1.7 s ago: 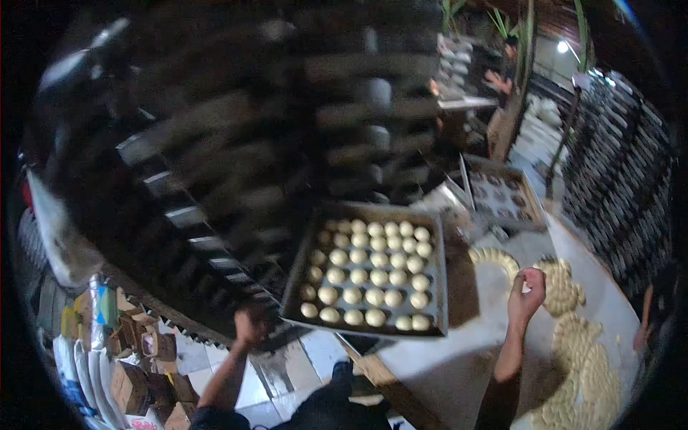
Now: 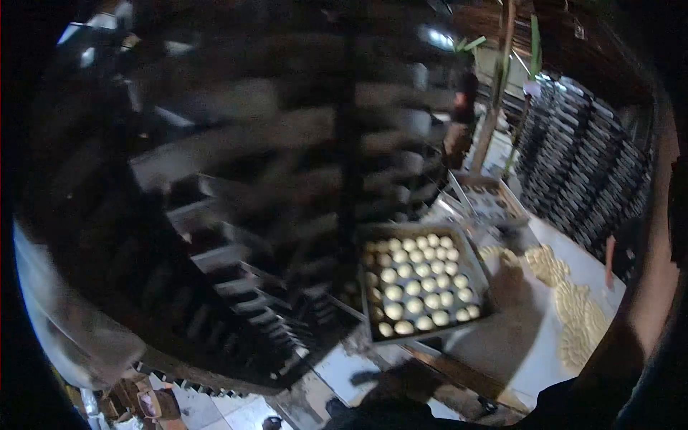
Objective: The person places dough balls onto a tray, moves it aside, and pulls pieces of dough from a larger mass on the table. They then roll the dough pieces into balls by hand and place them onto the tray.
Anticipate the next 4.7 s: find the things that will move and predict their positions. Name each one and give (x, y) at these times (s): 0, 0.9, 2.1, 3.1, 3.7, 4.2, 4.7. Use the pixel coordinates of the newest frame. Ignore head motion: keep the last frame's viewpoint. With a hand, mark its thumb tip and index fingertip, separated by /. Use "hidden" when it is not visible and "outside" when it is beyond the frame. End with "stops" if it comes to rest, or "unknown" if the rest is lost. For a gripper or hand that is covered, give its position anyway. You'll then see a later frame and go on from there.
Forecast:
metal baking tray with dark round marks: hidden (482, 236) (423, 274) stops
dough ball: hidden hidden hidden hidden (499, 358) (493, 363) (496, 373)
dough ball: hidden hidden hidden hidden hidden (541, 383) (516, 386)
left hand: (282, 413)/(284, 417) (311, 391)/(312, 388) (338, 404)/(346, 400) (479, 244)/(474, 245) (506, 355)/(502, 351) (500, 362)/(494, 357) (505, 372)/(507, 368)

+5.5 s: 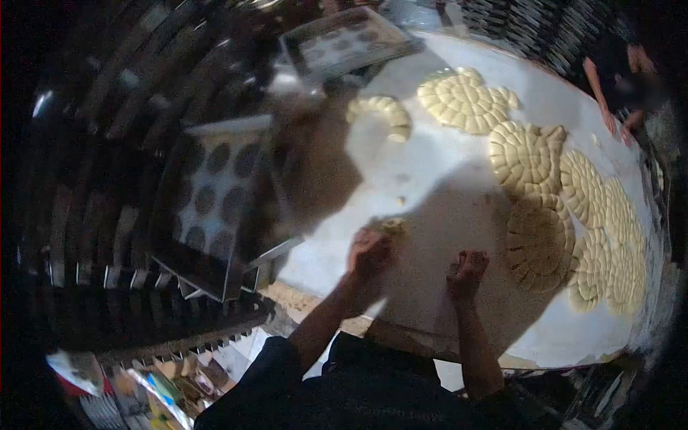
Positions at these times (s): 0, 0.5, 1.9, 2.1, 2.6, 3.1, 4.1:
dough ball: (374, 249) (226, 302) (218, 271) stops
dough ball: (464, 269) (417, 281) (226, 246) stops
dough ball: hidden hidden hidden (365, 183) (242, 323) (215, 334) (334, 294)
dough ball: hidden hidden hidden hidden (288, 328) (261, 344) (471, 326)
left hand: (379, 247)/(378, 247) (223, 313)/(214, 289) (363, 125)/(354, 113) (374, 186)/(370, 179) (242, 329)/(248, 317) (214, 341)/(218, 322) (366, 287)/(358, 277)
right hand: (456, 261)/(462, 257) (398, 271)/(403, 268) (462, 282)/(467, 282) (464, 268)/(469, 268) (297, 341)/(278, 327) (394, 408)/(390, 403) (456, 322)/(467, 313)

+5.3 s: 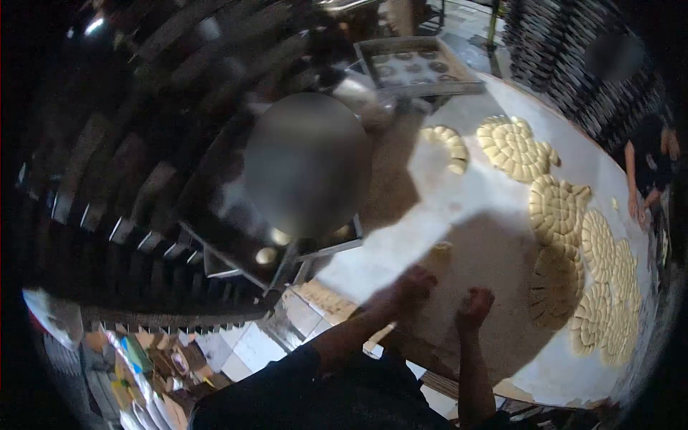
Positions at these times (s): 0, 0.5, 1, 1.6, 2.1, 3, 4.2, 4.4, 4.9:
dough ball: (417, 284) (229, 250) (245, 248) stops
dough ball: (473, 306) (362, 278) (258, 226) stops
dough ball: hidden hidden hidden (452, 156) (408, 262) (424, 284) (370, 324) (258, 279) (228, 240)
dough ball: hidden hidden hidden hidden (486, 336) (468, 320) (495, 323) (434, 278) (240, 217)
left hand: (422, 293)/(425, 287) (239, 257)/(236, 230) (261, 263)/(244, 223) (466, 148)/(449, 153) (413, 236)/(421, 232) (440, 290)/(438, 277) (386, 334)/(392, 311) (254, 293)/(249, 261) (218, 234)/(204, 208)
right hand: (468, 294)/(473, 289) (341, 272)/(348, 259) (360, 234)/(366, 228) (479, 330)/(482, 332) (480, 327)/(485, 328) (464, 312)/(474, 307) (483, 317)/(485, 312) (421, 267)/(421, 266) (258, 214)/(258, 200)

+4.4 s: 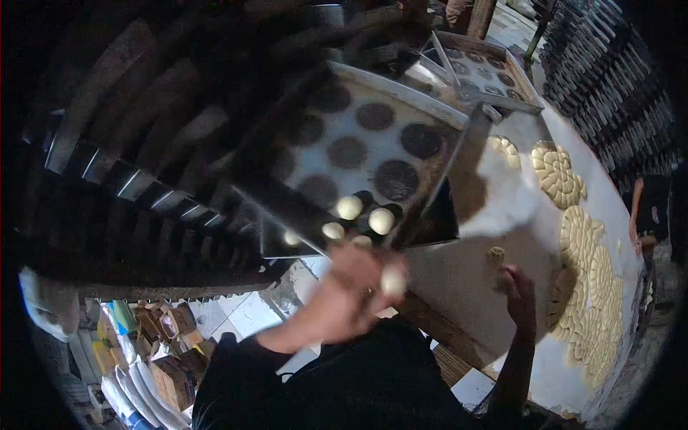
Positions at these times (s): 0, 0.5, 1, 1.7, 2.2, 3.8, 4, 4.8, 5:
dough ball: (392, 281) (306, 218) stops
dough ball: (503, 282) (323, 192) stops
dough ball: hidden hidden hidden (450, 249) (444, 288) (444, 306) (418, 327) (281, 198) (281, 198)
dough ball: hidden hidden hidden (525, 307) (501, 319) (507, 325) (525, 312) (298, 179) (298, 179)
left hand: (388, 297)/(393, 261) (330, 218)/(316, 182) (501, 165)/(497, 150) (457, 248)/(453, 238) (453, 281)/(450, 276) (451, 307)/(461, 297) (414, 331)/(433, 309) (474, 302)/(480, 277) (504, 222)/(497, 209)
right hand: (506, 273)/(500, 271) (391, 203)/(394, 187) (519, 328)/(519, 331) (532, 302)/(533, 302) (508, 324)/(510, 318) (506, 314)/(509, 311) (516, 302)/(516, 296) (495, 256)/(498, 254) (508, 321)/(511, 321)

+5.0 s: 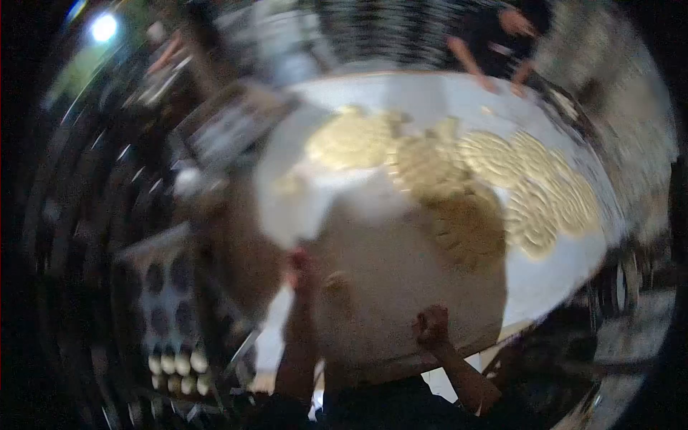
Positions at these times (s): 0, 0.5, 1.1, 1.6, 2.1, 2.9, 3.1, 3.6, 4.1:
dough ball: hidden (296, 206) (324, 360) (350, 334) (352, 332) (190, 418) (137, 380) stops
dough ball: hidden hidden (398, 337) (407, 320) (409, 319) (379, 288) (159, 372) (148, 377) (148, 377)
left hand: (311, 253)/(299, 246) (300, 202)/(294, 199) (344, 363)/(333, 346) (364, 332)/(359, 322) (360, 332)/(358, 322) (193, 424)/(182, 409) (136, 373)/(134, 366) outside/(175, 418) (328, 162)/(323, 165)
right hand: (412, 315)/(417, 312) (426, 283)/(430, 281) (394, 340)/(398, 327) (395, 323)/(399, 314) (399, 317)/(404, 307) (363, 296)/(360, 280) (150, 384)/(141, 365) (183, 316)/(181, 307) (457, 311)/(461, 309)

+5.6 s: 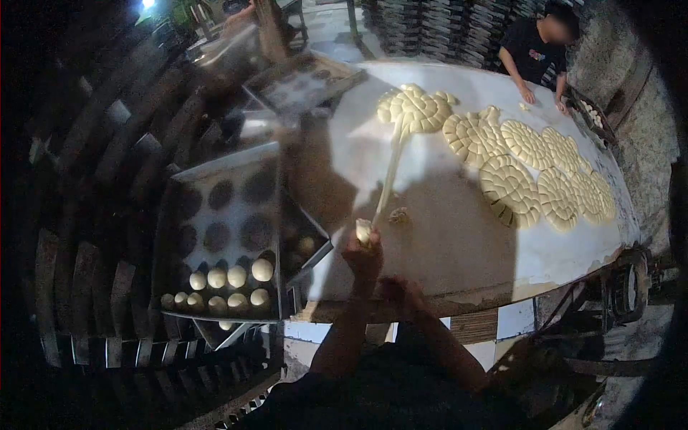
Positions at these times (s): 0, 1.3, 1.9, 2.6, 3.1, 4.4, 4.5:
dough ball: (363, 230) outside (135, 350) (408, 246) (427, 257) (357, 265) (370, 235)
dough ball: hidden hidden (489, 241) (522, 246) (474, 276) (471, 254) (455, 239)
left hand: (375, 225)/(368, 228) outside (135, 346)/(134, 326) (420, 240)/(414, 238) (434, 251)/(428, 245) (367, 264)/(366, 258) (377, 231)/(373, 222)
right hand: (396, 274)/(382, 280) outside (500, 224)/(489, 223) (520, 240)/(518, 240) (479, 268)/(482, 260) (458, 256)/(461, 243) (445, 242)/(447, 232)

